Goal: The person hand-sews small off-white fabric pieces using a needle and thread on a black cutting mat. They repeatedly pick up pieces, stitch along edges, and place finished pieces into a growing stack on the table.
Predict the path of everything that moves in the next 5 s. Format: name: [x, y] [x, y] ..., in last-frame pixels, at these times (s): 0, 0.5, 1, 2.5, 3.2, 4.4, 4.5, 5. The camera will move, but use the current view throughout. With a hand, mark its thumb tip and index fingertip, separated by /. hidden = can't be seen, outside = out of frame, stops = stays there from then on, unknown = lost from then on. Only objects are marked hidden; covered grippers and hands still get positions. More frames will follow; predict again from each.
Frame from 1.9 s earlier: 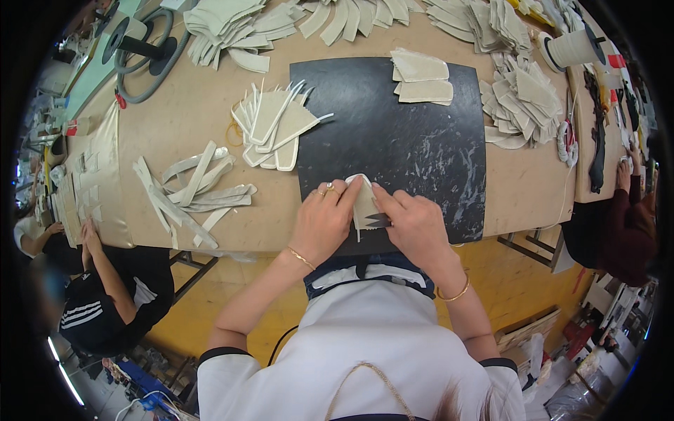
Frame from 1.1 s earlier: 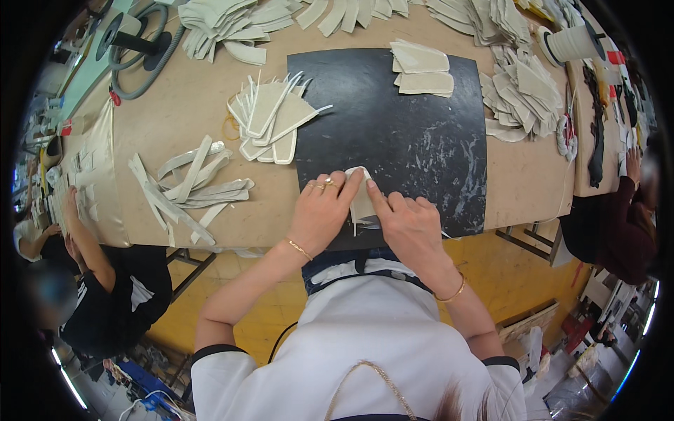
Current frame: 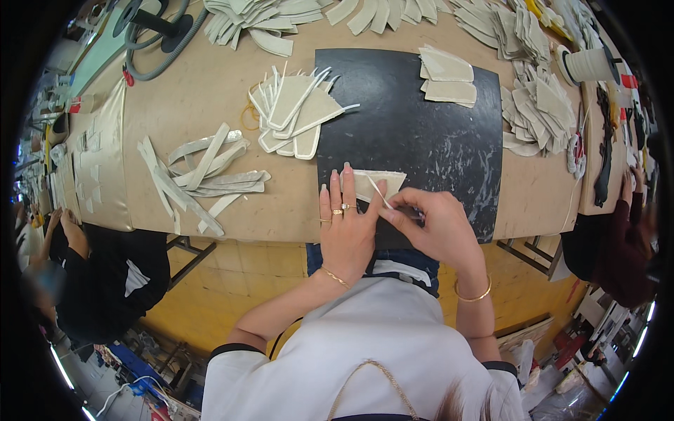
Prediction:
off-white tapered fabric piece: [373, 185] [365, 186] [374, 188] [369, 182] [365, 194] [288, 123] [280, 117] [280, 117]
dark blue thread snips: [416, 216] [391, 162] [441, 181] [549, 147] [412, 184] [440, 164] [434, 168] [431, 209]
thin white tape strip: [381, 196] [400, 200] [408, 179] [463, 160] [459, 163] [498, 158] [494, 159] [504, 185]
left hand: [362, 213]/[380, 179] [361, 222]/[376, 178] [366, 214]/[355, 172] [369, 209]/[393, 169] [363, 220]/[382, 182] [314, 123]/[292, 83] [367, 152]/[362, 114] [409, 212]/[415, 188]
right hand: [386, 214]/[394, 208] [365, 158]/[385, 188] [419, 182]/[428, 187] [540, 144]/[550, 139] [412, 193]/[418, 173] [433, 168]/[445, 160] [428, 170]/[439, 161] [421, 220]/[427, 203]

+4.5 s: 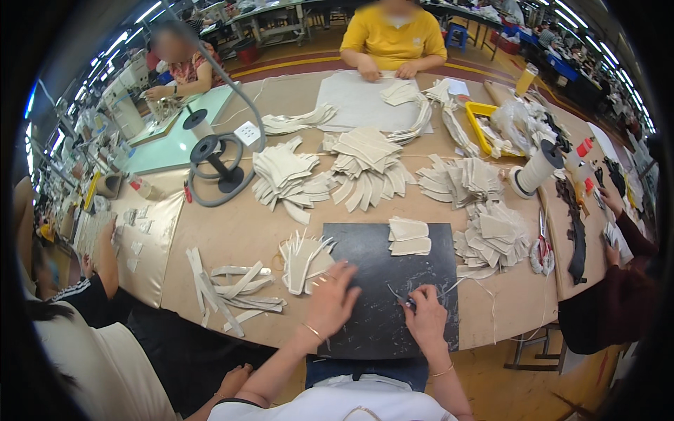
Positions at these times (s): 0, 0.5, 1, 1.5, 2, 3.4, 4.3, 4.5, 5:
dark blue thread snips: [406, 302] [397, 327] [393, 343] [414, 332] [434, 320] hidden [408, 244] stops
thin white tape strip: [453, 286] [452, 301] [451, 332] [422, 335] [410, 310] [435, 328] [435, 310] stops
left hand: [354, 292]/[351, 266] [380, 330]/[385, 314] [360, 328]/[360, 328] [399, 338]/[398, 335] [402, 298]/[406, 285] [387, 233]/[385, 230] [385, 230]/[380, 228] [387, 230]/[382, 230] [388, 245]/[384, 241]
right hand: [402, 304]/[410, 297] [390, 334]/[394, 323] [379, 355]/[380, 343] [469, 328]/[471, 315] [414, 324]/[413, 324] [409, 264]/[412, 252] [405, 247]/[405, 232] stops

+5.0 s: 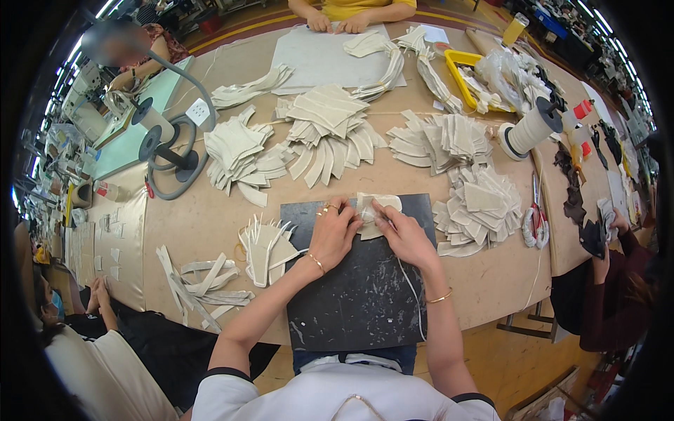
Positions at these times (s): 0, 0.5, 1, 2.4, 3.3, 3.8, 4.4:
off-white tapered fabric piece: hidden hidden hidden [381, 202] [381, 204] [375, 279] [369, 308]
dark blue thread snips: [383, 216] [392, 210] hidden [538, 356] [382, 252] [425, 262] [388, 349]
thin white tape strip: [413, 293] [408, 277] [419, 287] [479, 352] [460, 323] [429, 289] [358, 343]
left hand: [358, 221]/[353, 217] [363, 210]/[356, 206] [374, 225]/[375, 214] [373, 198]/[370, 189] [362, 205]/[359, 199] [362, 293]/[365, 287] [355, 321]/[361, 306]
right hand: [379, 220]/[377, 208] [382, 209]/[387, 212] [385, 204]/[381, 198] [525, 351]/[524, 351] [388, 259]/[392, 251] [417, 268]/[418, 261] [382, 354]/[380, 344]

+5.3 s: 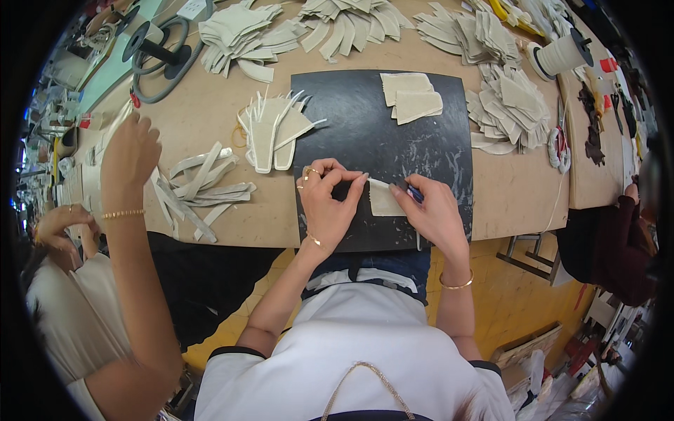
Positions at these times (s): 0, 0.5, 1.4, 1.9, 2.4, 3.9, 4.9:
dark blue thread snips: [411, 191] [401, 189] [397, 185] [472, 220] [466, 223] [432, 251] [417, 256]
thin white tape strip: [378, 183] [376, 182] [367, 179] [429, 207] [431, 212] [418, 215] [412, 213]
left hand: [366, 179]/[357, 178] [363, 179]/[356, 178] [382, 224]/[380, 192] [376, 222]/[376, 191] [380, 219]/[383, 186] [375, 216]/[401, 190] [377, 216]/[409, 195]
right hand: [395, 190]/[405, 194] [392, 189]/[402, 192] [388, 186]/[396, 185] [456, 217]/[459, 226] [452, 220]/[456, 228] [432, 246]/[426, 227] [424, 251]/[417, 221]

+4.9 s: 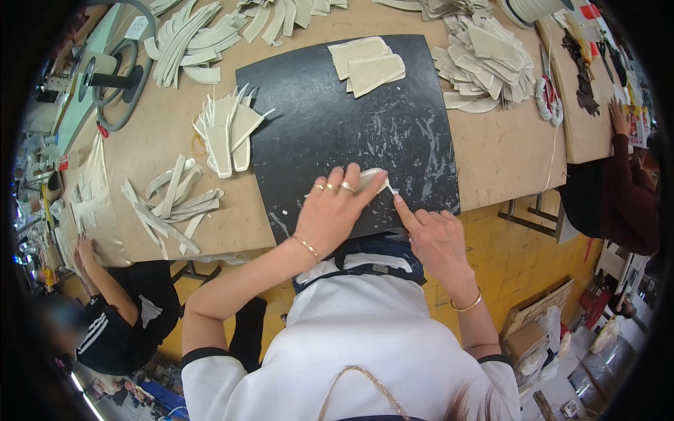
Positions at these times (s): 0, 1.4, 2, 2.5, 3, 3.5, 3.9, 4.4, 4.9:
off-white tapered fabric piece: [365, 182] [368, 200] [370, 200] [368, 204] [367, 205] [367, 203] [366, 204] [368, 204] [363, 195]
dark blue thread snips: [403, 236] [376, 169] [384, 211] [376, 224] [371, 216] [393, 202] [390, 199] [411, 225] [410, 226]
thin white tape strip: [392, 189] [447, 162] [438, 183] [446, 214] hidden hidden hidden [385, 212] [384, 210]
left hand: [354, 199]/[384, 171] [344, 188]/[343, 173] [343, 190]/[345, 174] [340, 190]/[341, 173] [339, 208]/[359, 186] [331, 211]/[357, 184] [331, 210]/[354, 185] [330, 212]/[354, 183] [350, 221]/[383, 206]
right hand: [411, 229]/[398, 198] [366, 170]/[374, 157] [386, 204]/[367, 180] [388, 219]/[363, 185] [385, 218]/[364, 188] [374, 197]/[392, 217] [367, 188]/[380, 204] [393, 221]/[399, 235] [398, 223]/[408, 235]

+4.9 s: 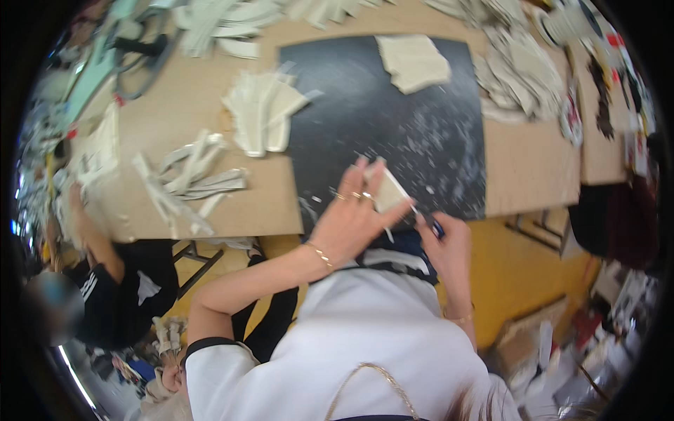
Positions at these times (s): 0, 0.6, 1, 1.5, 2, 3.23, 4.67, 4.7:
off-white tapered fabric piece: [385, 191] [396, 176] [357, 144] [353, 178] [354, 186] [234, 128] stops
off-white tapered fabric piece: [422, 74] [422, 74] [422, 74] [422, 74] [422, 74] [424, 65] [397, 182] [398, 181]
dark blue thread snips: [434, 225] hidden hidden hidden [388, 165] hidden hidden hidden
thin white tape strip: [412, 206] [426, 155] [433, 127] [433, 127] [422, 134] hidden [396, 229] [390, 219]
left hand: [377, 214]/[411, 202] [402, 212]/[421, 187] [382, 164]/[379, 129] [364, 193]/[355, 158] [365, 201]/[358, 170] [408, 66]/[398, 51] [375, 209]/[382, 190] [368, 205]/[376, 190]
right hand: [423, 221]/[430, 233] [435, 205]/[441, 212] [519, 134]/[522, 133] [409, 176]/[416, 153] [386, 170]/[385, 150] [463, 69]/[463, 66] [414, 240]/[412, 236] [400, 220]/[399, 218]

